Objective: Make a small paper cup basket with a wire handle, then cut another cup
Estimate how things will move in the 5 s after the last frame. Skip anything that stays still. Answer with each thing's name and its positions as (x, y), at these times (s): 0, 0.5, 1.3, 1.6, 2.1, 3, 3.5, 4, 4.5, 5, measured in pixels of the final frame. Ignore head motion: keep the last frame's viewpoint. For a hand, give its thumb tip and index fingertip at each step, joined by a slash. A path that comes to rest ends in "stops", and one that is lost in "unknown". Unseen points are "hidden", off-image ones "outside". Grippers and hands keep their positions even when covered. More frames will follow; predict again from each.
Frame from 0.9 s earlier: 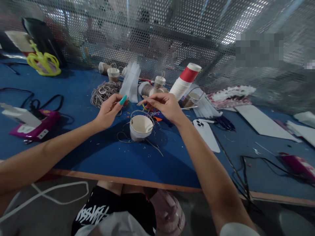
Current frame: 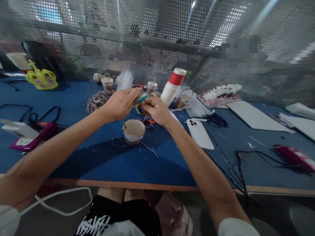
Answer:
left hand: (138, 101)/(135, 103) (141, 101)/(135, 102) (143, 97)/(137, 101) (141, 94)/(136, 98) (137, 93)/(136, 98) (140, 92)/(136, 99) (141, 93)/(137, 100) (140, 97)/(136, 102) (141, 93)/(135, 101) (137, 93)/(134, 99)
right hand: (134, 101)/(146, 112) (133, 99)/(145, 110) (134, 95)/(144, 109) (135, 94)/(143, 109) (135, 95)/(142, 110) (137, 92)/(142, 107) (137, 96)/(140, 108) (138, 100)/(140, 110) (137, 98)/(140, 109) (134, 96)/(140, 108)

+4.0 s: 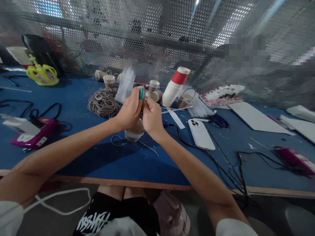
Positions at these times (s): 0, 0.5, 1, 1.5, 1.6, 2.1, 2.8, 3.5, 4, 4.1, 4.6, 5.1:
twine-wrapped paper cup basket with handle: (134, 133) (134, 133) (134, 133) (134, 133) (134, 133) (140, 129) (138, 90) (144, 105) (139, 110) (139, 111) (144, 100) (133, 81)
left hand: (144, 95)/(140, 101) (145, 91)/(139, 99) (140, 91)/(137, 98) (117, 101)/(128, 98) (118, 102)/(130, 94) (129, 139)/(148, 126) (140, 106)/(144, 75) (137, 92)/(146, 74) (139, 91)/(147, 83) (139, 92)/(144, 85) (132, 102)/(144, 78) (130, 84)/(136, 78)
right hand: (142, 98)/(143, 109) (140, 96)/(143, 108) (137, 94)/(143, 107) (164, 72)/(167, 96) (167, 72)/(169, 95) (163, 82)/(170, 96) (153, 101)/(149, 78) (143, 109)/(137, 98) (142, 111)/(132, 103) (142, 112)/(131, 104) (151, 90)/(136, 91) (157, 80)/(138, 100)

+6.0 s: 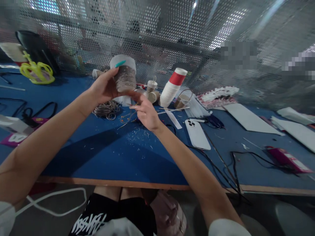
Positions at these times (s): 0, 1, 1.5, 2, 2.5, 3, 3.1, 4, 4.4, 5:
twine-wrapped paper cup basket with handle: (124, 74) (141, 92) (137, 100) (139, 103) (139, 103) (141, 101) (144, 97) (136, 102) (136, 99) (132, 96)
left hand: (119, 67)/(128, 70) (133, 84)/(136, 89) (133, 93)/(142, 92) (142, 102)/(143, 91) (144, 116)/(147, 97) (145, 115)/(146, 91) (145, 113)/(144, 88) (137, 108)/(143, 102) (137, 105)/(142, 99) (134, 98)/(136, 94)
right hand: (132, 105)/(127, 95) (136, 99)/(137, 93) (142, 106)/(136, 102) (137, 107)/(133, 101) unknown

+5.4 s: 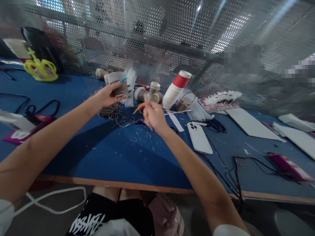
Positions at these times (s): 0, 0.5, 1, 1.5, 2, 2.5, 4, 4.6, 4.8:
twine-wrapped paper cup basket with handle: (118, 85) (126, 90) (129, 93) (129, 87) (130, 90) (132, 103) (131, 101) (129, 98) (128, 98)
left hand: (120, 82)/(123, 80) (130, 91)/(130, 88) (132, 95)/(132, 93) (131, 88)/(134, 87) (133, 98)/(131, 89) (135, 113)/(133, 98) (136, 112)/(132, 93) (135, 109)/(129, 92) (135, 109)/(128, 92)
right hand: (147, 93)/(138, 109) (164, 92)/(167, 87) (160, 103)/(156, 104) (145, 113)/(143, 118) (145, 113)/(142, 116) (143, 118)/(137, 119) (132, 134)/(120, 127) (133, 132)/(126, 125) (135, 120)/(135, 109)

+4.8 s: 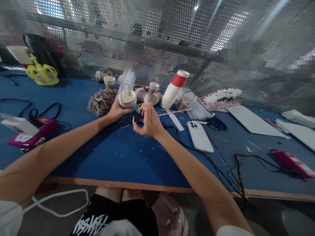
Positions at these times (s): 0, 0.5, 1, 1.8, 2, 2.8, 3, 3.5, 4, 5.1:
twine-wrapped paper cup basket with handle: (127, 100) (132, 107) (138, 110) (136, 104) (136, 104) (136, 106) (136, 106) (132, 104) (139, 105) (138, 100)
left hand: (134, 110)/(128, 93) (136, 118)/(135, 99) (135, 121)/(138, 103) (126, 107)/(131, 99) (125, 106)/(133, 97) (125, 107)/(132, 95) (126, 106)/(133, 95) (122, 94)/(134, 100) (134, 94)/(141, 112) (127, 95)/(135, 100)
right hand: (134, 121)/(135, 110) (140, 106)/(141, 93) (147, 101)/(151, 109) (145, 104)/(148, 112) (145, 105)/(148, 112) (145, 107)/(152, 112) (145, 107)/(151, 112) (141, 108)/(147, 106) (137, 120)/(144, 82) (149, 96)/(155, 106)

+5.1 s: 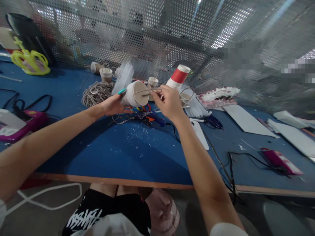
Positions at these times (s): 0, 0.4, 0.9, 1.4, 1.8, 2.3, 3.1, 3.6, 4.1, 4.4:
twine-wrapped paper cup basket with handle: (136, 94) (136, 96) (135, 98) (118, 91) (133, 97) (130, 99) (132, 101) (140, 90) (134, 87) (136, 89)
left hand: (125, 89)/(133, 94) (124, 92)/(130, 94) (123, 96)/(132, 94) (123, 90)/(134, 97) (132, 95)/(140, 104) (131, 95)/(135, 105) (132, 93)/(136, 106) (130, 91)/(137, 91) (125, 74)/(136, 81) (127, 74)/(140, 83)
right hand: (147, 90)/(153, 101) (148, 94)/(150, 102) (148, 97)/(154, 102) (131, 110)/(138, 88) (134, 106)/(140, 85) (133, 109)/(131, 102) (139, 110)/(127, 108) (138, 98)/(140, 91) (155, 89)/(159, 86) (152, 88)/(156, 93)

